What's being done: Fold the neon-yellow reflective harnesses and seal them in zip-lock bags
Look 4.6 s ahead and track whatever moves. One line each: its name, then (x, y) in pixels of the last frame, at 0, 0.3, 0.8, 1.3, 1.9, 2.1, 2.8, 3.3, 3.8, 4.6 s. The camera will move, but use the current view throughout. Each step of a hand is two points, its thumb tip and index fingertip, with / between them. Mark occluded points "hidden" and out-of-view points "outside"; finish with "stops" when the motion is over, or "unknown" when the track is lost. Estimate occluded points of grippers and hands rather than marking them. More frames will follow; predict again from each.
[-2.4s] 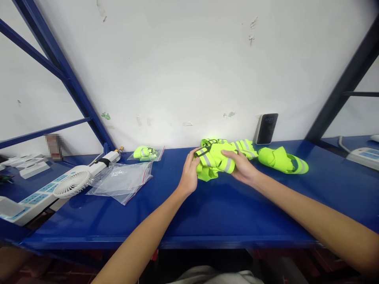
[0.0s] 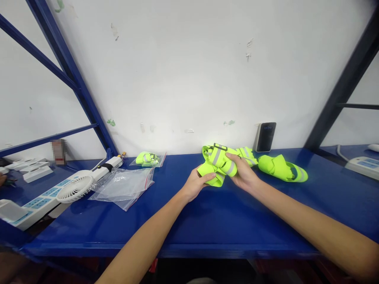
neon-yellow reflective harness: (217, 165) (217, 166) (219, 164) (211, 171) (211, 167) (220, 167) (213, 178) (211, 174) stops
left hand: (217, 173)/(216, 166) (218, 174)/(216, 170) (214, 174)/(213, 169) (211, 175)/(211, 170) (197, 166)/(206, 168) (198, 165)/(201, 166) (213, 176)/(204, 169) (208, 168)/(207, 162) (209, 169)/(206, 163) (206, 167)/(204, 164)
right hand: (225, 154)/(223, 151) (224, 154)/(224, 153) (223, 158)/(225, 153) (214, 179)/(208, 170) (214, 174)/(211, 167) (218, 164)/(222, 161) (214, 166)/(213, 171) (211, 184)/(210, 155) (211, 177)/(208, 162) (211, 172)/(207, 164)

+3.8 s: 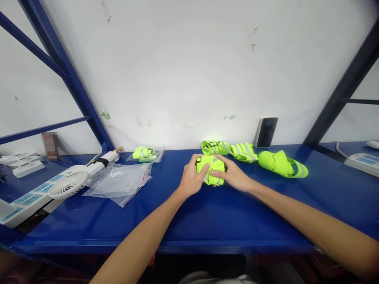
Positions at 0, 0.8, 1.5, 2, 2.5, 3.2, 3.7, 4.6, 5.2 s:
neon-yellow reflective harness: (211, 170) (209, 169) (209, 169) (210, 169) (213, 170) (216, 173) (217, 173) (228, 154) (222, 164)
clear zip-lock bag: (118, 179) (118, 179) (118, 179) (118, 179) (118, 179) (118, 179) (118, 179) (194, 163) (190, 170)
left hand: (209, 165)/(206, 158) (205, 162)/(204, 159) (205, 161)/(203, 158) (206, 162)/(204, 157) (216, 172)/(207, 158) (217, 171)/(211, 161) (198, 167)/(194, 146) (204, 171)/(205, 153) (206, 190)/(206, 157)
right hand: (211, 173)/(208, 158) (211, 167)/(207, 159) (211, 169)/(208, 159) (213, 165)/(209, 159) (218, 159)/(211, 159) (217, 164)/(209, 157) (216, 161)/(212, 161) (231, 144)/(226, 143) (222, 153)/(221, 153)

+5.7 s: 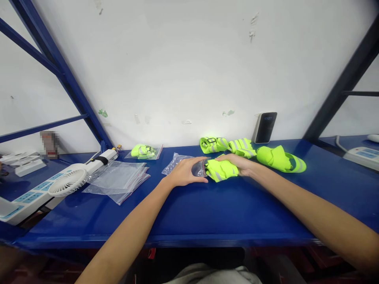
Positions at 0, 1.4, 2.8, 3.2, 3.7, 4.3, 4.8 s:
neon-yellow reflective harness: (221, 170) (216, 168) (211, 169) (205, 166) (194, 165) (190, 167) (185, 166)
left hand: (209, 184)/(209, 159) (208, 180)/(212, 154) (206, 176)/(213, 155) (200, 171)/(205, 151) (208, 173)/(215, 154) (210, 179)/(222, 160) (212, 184)/(224, 166)
right hand: (216, 162)/(213, 162) (212, 156)/(211, 159) (212, 154)/(211, 157) (209, 160)/(210, 154) (208, 161)/(215, 156) (207, 178)/(206, 179) (204, 183)/(195, 181)

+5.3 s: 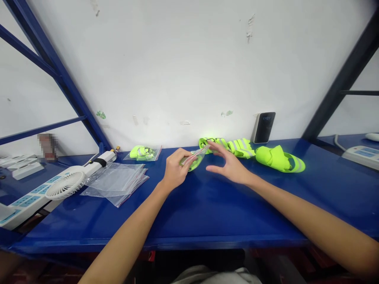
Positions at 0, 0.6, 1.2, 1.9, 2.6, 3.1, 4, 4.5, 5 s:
neon-yellow reflective harness: (193, 162) (215, 192) (216, 194) (214, 197) (214, 204) (214, 204) (214, 206) (211, 201) (200, 195)
clear zip-lock bag: (193, 160) (216, 191) (216, 193) (214, 196) (213, 203) (213, 204) (213, 206) (210, 199) (200, 192)
left hand: (195, 158)/(193, 160) (200, 162)/(198, 170) (198, 164)/(198, 166) (204, 168)/(205, 170) (206, 168)/(205, 170) (205, 171)/(205, 172) (207, 173)/(206, 175) (194, 167)/(195, 169) (187, 162)/(188, 165)
right hand: (209, 167)/(208, 143) (212, 164)/(211, 168) (215, 173)/(213, 173) (207, 170)/(208, 172) (207, 171)/(206, 175) (206, 172)/(207, 175) (208, 177)/(213, 178) (210, 172)/(215, 175) (212, 170)/(221, 171)

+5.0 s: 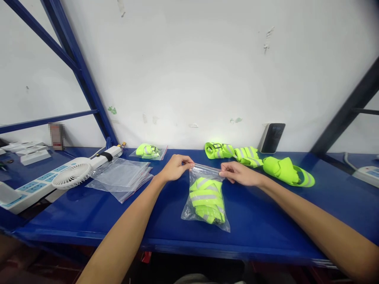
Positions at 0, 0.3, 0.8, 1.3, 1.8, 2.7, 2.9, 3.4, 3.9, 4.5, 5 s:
neon-yellow reflective harness: (207, 200) (202, 198) (200, 185) (181, 149) stops
clear zip-lock bag: (207, 196) (202, 195) (201, 181) (184, 149) stops
neon-yellow reflective harness: (219, 150) (219, 150) (219, 150) (219, 149) (219, 153) (210, 175) (209, 175) (207, 175) (215, 182) (222, 192) (241, 217)
left hand: (194, 165)/(195, 168) (192, 164)/(192, 166) (215, 208)/(208, 188) (181, 157)/(179, 148) (210, 162)/(215, 158) (206, 175)/(206, 158) (204, 169)/(203, 162) (196, 159)/(194, 157) (206, 172)/(203, 154) (205, 156)/(204, 150) (207, 166)/(202, 172)
right hand: (219, 175)/(228, 177) (217, 176)/(226, 181) (220, 163)/(226, 172) (225, 161)/(221, 151) (223, 167)/(215, 162) (226, 172)/(216, 155) (221, 181)/(212, 158) (220, 176)/(212, 163) (220, 163)/(213, 160) (221, 169)/(219, 152) (225, 153)/(222, 150)

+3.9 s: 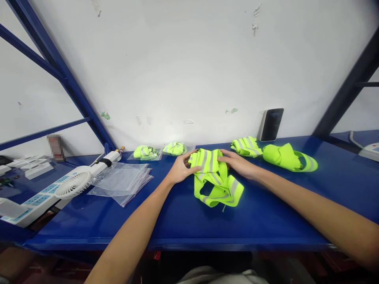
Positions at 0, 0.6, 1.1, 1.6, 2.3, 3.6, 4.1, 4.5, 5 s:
neon-yellow reflective harness: (213, 177) (222, 186) (242, 209) (240, 214) (218, 209) (212, 212) stops
left hand: (202, 168)/(199, 151) (199, 152)/(200, 146) (203, 162)/(199, 168) (197, 150)/(197, 150) (206, 158)/(200, 144) (205, 159)/(207, 151) (208, 161)/(209, 163) (209, 168)/(210, 164) (201, 165)/(210, 163)
right hand: (217, 158)/(210, 155) (217, 164)/(214, 146) (220, 147)/(217, 143) (226, 146)/(211, 151) (217, 153)/(217, 140) (217, 157)/(216, 155) (218, 156)/(215, 151) (218, 157)/(213, 145) (218, 158)/(213, 147)

